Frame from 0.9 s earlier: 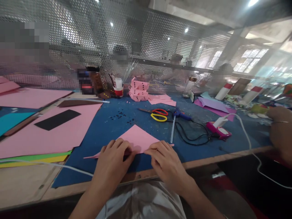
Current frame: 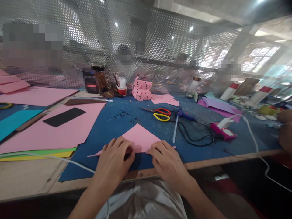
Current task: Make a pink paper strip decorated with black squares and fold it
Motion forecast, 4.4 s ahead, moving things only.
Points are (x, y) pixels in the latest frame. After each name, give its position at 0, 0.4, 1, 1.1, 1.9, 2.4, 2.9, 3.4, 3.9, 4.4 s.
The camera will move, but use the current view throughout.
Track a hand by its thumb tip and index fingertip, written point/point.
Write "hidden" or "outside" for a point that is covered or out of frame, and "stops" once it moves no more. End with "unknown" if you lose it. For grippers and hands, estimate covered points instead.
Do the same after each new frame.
left hand: (131, 150)/(131, 151) (127, 150)/(127, 152) (118, 152)/(118, 153) (117, 152)/(116, 153) (109, 153)/(105, 156) (105, 153)/(99, 156) (102, 154)/(96, 156) (97, 155)/(93, 156) (89, 155)/(89, 151) (105, 158)/(106, 153)

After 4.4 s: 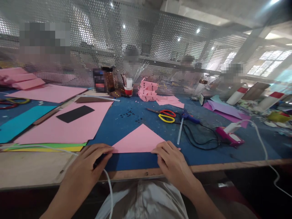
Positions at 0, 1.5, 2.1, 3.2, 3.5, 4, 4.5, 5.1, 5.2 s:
pink triangular paper sheet: (142, 141) (143, 139) (143, 138) (143, 134) (143, 132) (144, 132) (146, 132) (146, 124) (146, 123)
blue hot glue gun: (190, 117) (190, 117) (190, 117) (190, 117) (190, 117) (187, 116) (193, 110) (195, 114) (195, 114)
scissors with red and yellow handles: (164, 114) (164, 114) (164, 114) (164, 114) (164, 114) (164, 114) (164, 114) (161, 109) (160, 107)
left hand: (113, 154)/(114, 150) (122, 154)/(123, 150) (132, 147)/(132, 150) (132, 143)/(132, 148) (133, 141)/(132, 145) unknown
right hand: (162, 155)/(152, 154) (159, 154)/(153, 153) (154, 151)/(152, 151) (153, 144)/(155, 145) (158, 137)/(158, 137) (192, 119)/(192, 117) (192, 111)/(189, 109) (166, 110)/(167, 109) (163, 109)/(163, 109)

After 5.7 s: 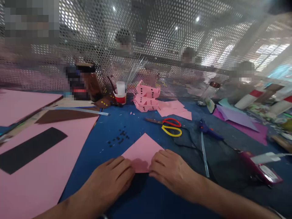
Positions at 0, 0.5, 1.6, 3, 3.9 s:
pink triangular paper sheet: (144, 153) (145, 153) (148, 172) (145, 160) (146, 161)
left hand: (131, 173)/(133, 175) (131, 175)/(134, 175) (133, 197)/(136, 200) (130, 180)/(131, 183) (122, 179)/(119, 184)
right hand: (152, 174)/(152, 173) (154, 171)/(155, 172) (159, 191)/(161, 194) (157, 177)/(157, 179) (165, 175)/(165, 179)

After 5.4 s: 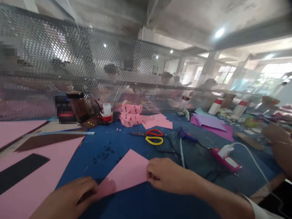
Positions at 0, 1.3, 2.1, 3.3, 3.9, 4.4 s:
left hand: (98, 193)/(94, 199) (113, 195)/(111, 198) (115, 188)/(116, 189) (116, 201)/(128, 191) (131, 199)/(135, 188) (133, 202)/(139, 185)
right hand: (152, 179)/(151, 179) (152, 177)/(152, 180) (149, 177)/(151, 177) (148, 178)/(151, 177) (153, 179)/(154, 175) (159, 177)/(159, 176)

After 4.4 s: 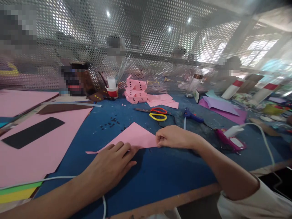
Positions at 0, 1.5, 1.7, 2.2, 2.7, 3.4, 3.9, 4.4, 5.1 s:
right hand: (158, 146)/(159, 145) (166, 146)/(167, 145) (168, 146)/(169, 145) (169, 147)/(170, 145) (155, 143)/(156, 141) (148, 145)/(148, 145) (153, 146)/(154, 145) (161, 147)/(161, 145) (165, 147)/(168, 142)

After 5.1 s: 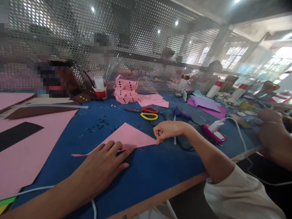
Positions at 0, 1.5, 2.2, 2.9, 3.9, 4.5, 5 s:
pink triangular paper sheet: (127, 137) (122, 139) (121, 140) (120, 141) (120, 141) (120, 140) (122, 139)
left hand: (126, 161)/(135, 149) (104, 153)/(103, 154) (95, 154)/(91, 158) (86, 158)/(80, 162) (86, 156)/(79, 161) (83, 159)/(81, 158) (100, 156)/(109, 156)
right hand: (157, 145)/(160, 140) (136, 147)/(135, 147) stops

